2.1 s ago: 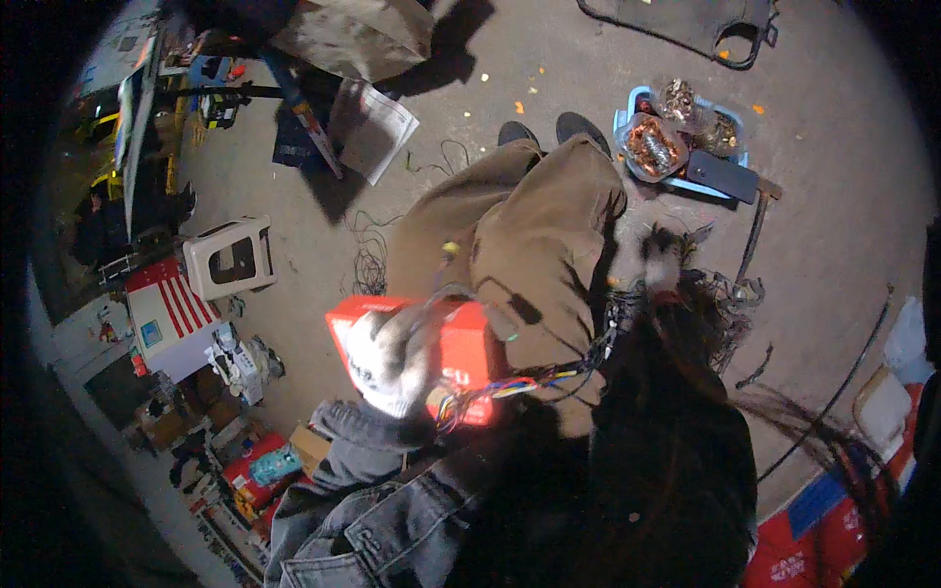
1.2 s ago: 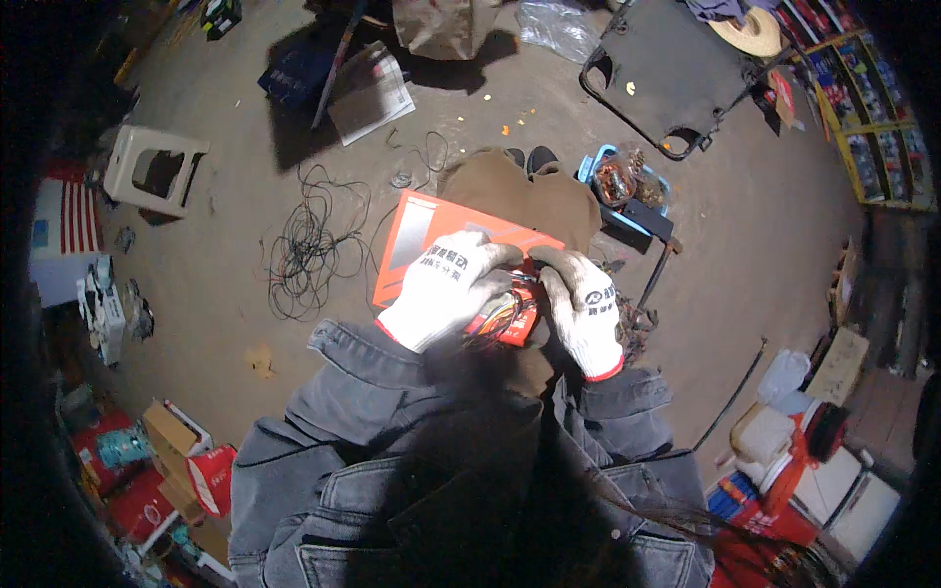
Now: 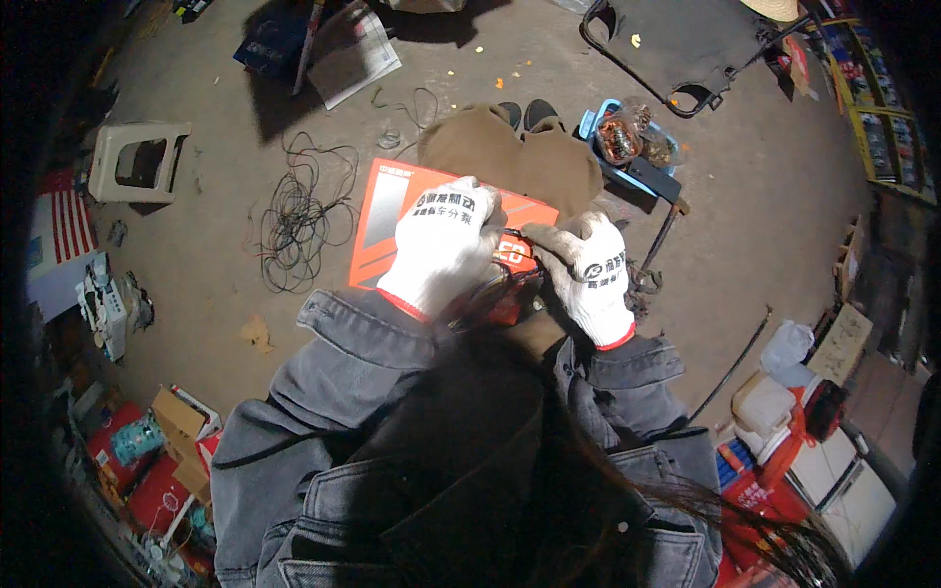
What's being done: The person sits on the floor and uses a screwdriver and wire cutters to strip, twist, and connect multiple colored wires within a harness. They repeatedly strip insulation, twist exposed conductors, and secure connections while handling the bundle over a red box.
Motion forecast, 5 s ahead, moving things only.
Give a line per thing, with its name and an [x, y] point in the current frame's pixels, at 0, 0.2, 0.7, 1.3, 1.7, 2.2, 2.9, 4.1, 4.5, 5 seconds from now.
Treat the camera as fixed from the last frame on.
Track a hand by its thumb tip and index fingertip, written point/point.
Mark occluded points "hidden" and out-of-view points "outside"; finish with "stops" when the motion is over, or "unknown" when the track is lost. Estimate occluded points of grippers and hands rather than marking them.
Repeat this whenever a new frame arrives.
slim black utility knife: [525, 240] [520, 238] [517, 236] [517, 237] [534, 243] [533, 240] [529, 248] [557, 262] [569, 250] [589, 230]
right hand: [538, 253]/[530, 232] [537, 253]/[530, 234] [540, 251]/[527, 229] [543, 250]/[525, 230] [555, 260]/[542, 236] [544, 253]/[540, 233] [545, 272]/[534, 240] [566, 267]/[564, 244] [606, 276]/[608, 259] [562, 225]/[560, 223]

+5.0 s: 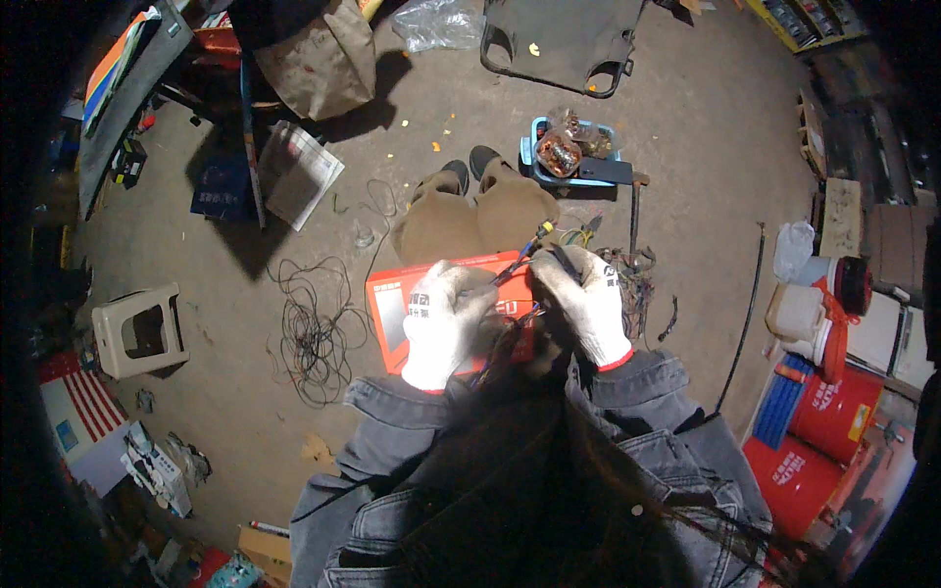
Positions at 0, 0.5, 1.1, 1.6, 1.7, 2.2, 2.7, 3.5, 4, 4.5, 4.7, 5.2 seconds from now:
multicolored wire harness: [512, 312] [489, 298] [511, 313] [512, 319] [511, 318] stops
slim black utility knife: [563, 262] [520, 283] [557, 244] [545, 244] [541, 244] [531, 252] [531, 258] [526, 249] [531, 258] [543, 277] [534, 279] [513, 286]
left hand: [483, 301]/[485, 290] [452, 275]/[455, 266] [487, 306]/[487, 297] [494, 308]/[486, 299] [495, 308]/[488, 300] [468, 280]/[475, 270] [466, 287]/[472, 279] [495, 310]/[487, 303] [484, 300]/[481, 289] [485, 297]/[481, 289] [487, 298]/[479, 286] [482, 299]/[474, 286]
right hand: [540, 269]/[538, 266] [499, 299]/[501, 282] [534, 252]/[524, 254] [519, 259]/[517, 256] [516, 259]/[513, 262] [504, 276]/[501, 272] [502, 279]/[495, 285] [505, 267]/[502, 276] [513, 318]/[500, 281] [556, 279]/[548, 261] [557, 288]/[557, 277] [530, 297]/[523, 282]

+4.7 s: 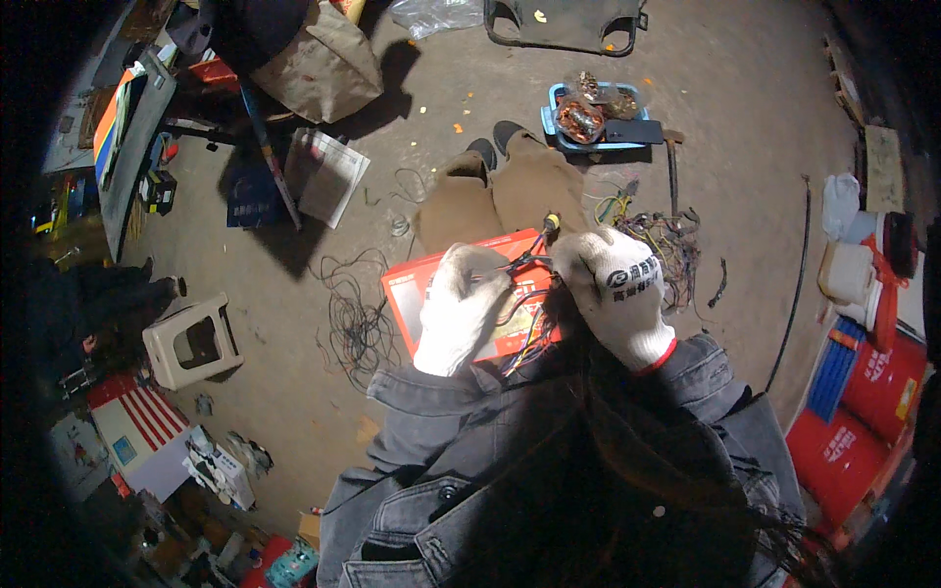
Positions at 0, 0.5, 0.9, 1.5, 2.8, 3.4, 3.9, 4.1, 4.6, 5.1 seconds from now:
slim black utility knife: [546, 260] [524, 268] [530, 266] [532, 265] [540, 233] [534, 263] [532, 261] [531, 260] [516, 249] [524, 248]
right hand: [571, 267]/[571, 254] [543, 278]/[536, 262] [544, 280]/[543, 273] [542, 282]/[542, 274] [546, 271]/[543, 261] [544, 280]/[535, 290] [536, 290]/[534, 273] [534, 285]/[530, 267] [525, 275]/[526, 250] [535, 275]/[534, 251]

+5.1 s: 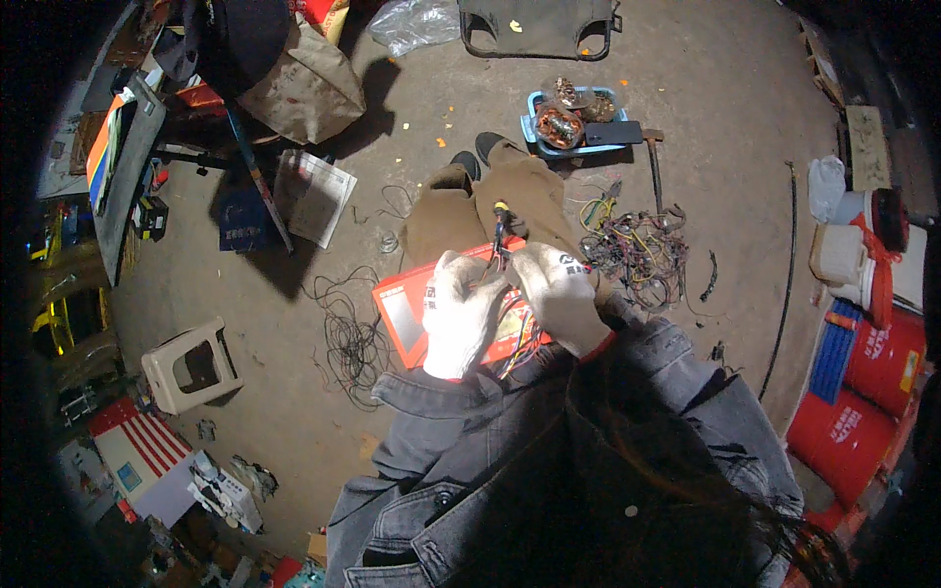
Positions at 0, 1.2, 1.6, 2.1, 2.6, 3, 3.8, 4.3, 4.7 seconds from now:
multicolored wire harness: [510, 303] [509, 296] [506, 297] [506, 299] [506, 302] [516, 307] [518, 308] [534, 313] [530, 318]
slim black utility knife: [509, 254] [512, 217] [519, 225] [495, 250] [502, 250] [518, 247] [543, 261] [627, 225] [566, 264]
left hand: [499, 287]/[490, 280] [502, 297]/[496, 290] [479, 271]/[472, 272] [473, 272]/[483, 261] [475, 279]/[476, 265] [506, 289]/[499, 273] [490, 267]/[493, 260] [478, 267]/[485, 261] [503, 289]/[501, 278]
right hand: [521, 281]/[519, 257] [522, 236]/[519, 220] [534, 261]/[526, 238] [512, 274]/[506, 256] [518, 295]/[505, 263] [518, 290]/[511, 260] [556, 302]/[552, 290] [624, 258]/[621, 238] [557, 276]/[553, 247]

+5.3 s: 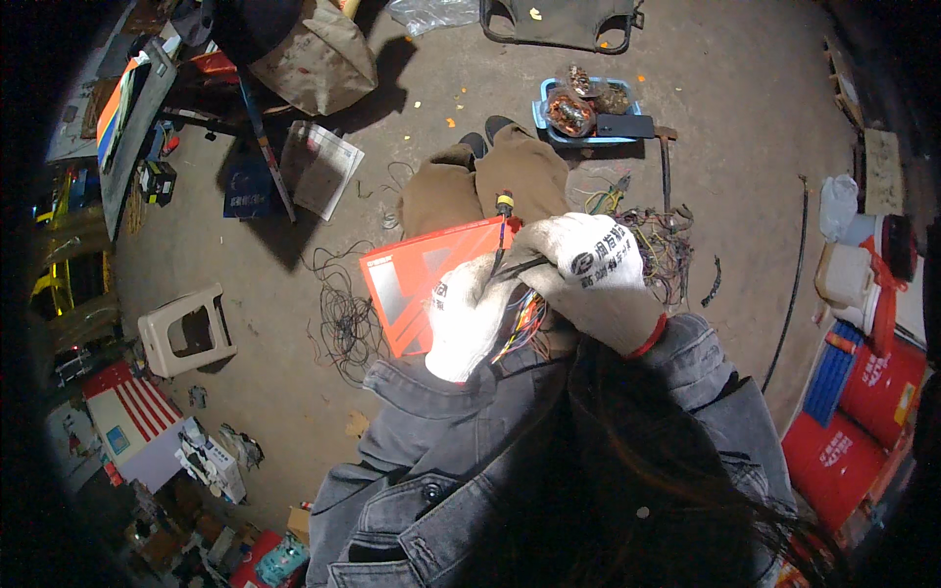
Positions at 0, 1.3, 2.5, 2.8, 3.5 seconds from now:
slim black utility knife: [523, 266] [559, 231] hidden hidden [549, 243]
left hand: [509, 282]/[500, 258] [491, 269]/[493, 256] [520, 287]/[512, 272] [492, 264]/[496, 259] [509, 275]/[505, 260]
right hand: [533, 274]/[529, 253] [553, 242]/[546, 221] [585, 221]/[582, 206] [579, 233]/[568, 218] [521, 250]/[524, 247]

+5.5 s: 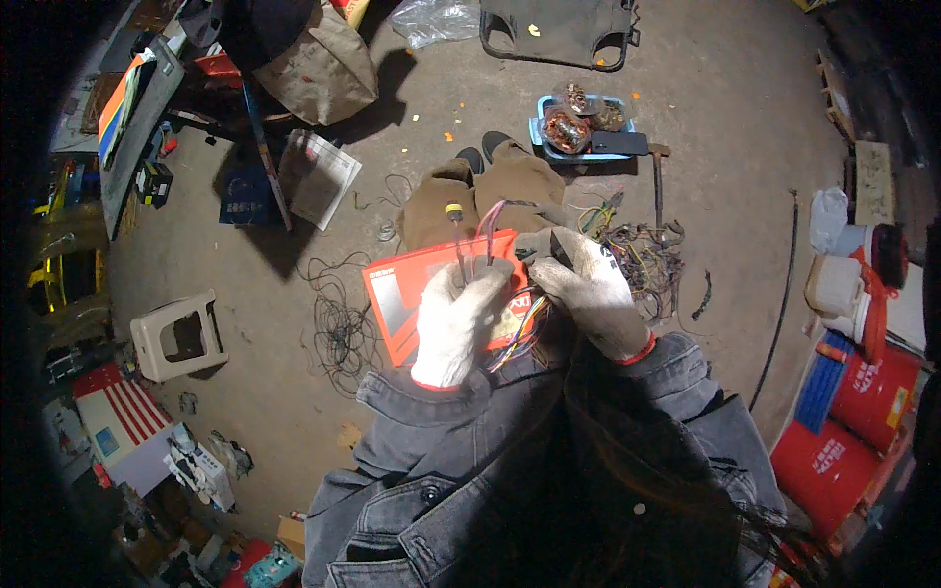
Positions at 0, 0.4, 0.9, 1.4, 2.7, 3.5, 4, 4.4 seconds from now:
slim black utility knife: [559, 250] [551, 260] [556, 264] [557, 262] [599, 230] [522, 263] [518, 252] [511, 258]
left hand: [494, 275]/[497, 267] [508, 278]/[503, 266] [493, 271]/[496, 266] [510, 276]/[506, 270] [512, 294]/[517, 262] [502, 292]/[499, 273] [483, 272]/[477, 256] [484, 267]/[478, 254]
right hand: [540, 266]/[523, 247] [535, 272]/[526, 261] [538, 280]/[523, 273] [535, 277]/[533, 275] [568, 229]/[564, 200] [522, 269]/[521, 259] [525, 261]/[525, 248] [531, 266]/[517, 249]

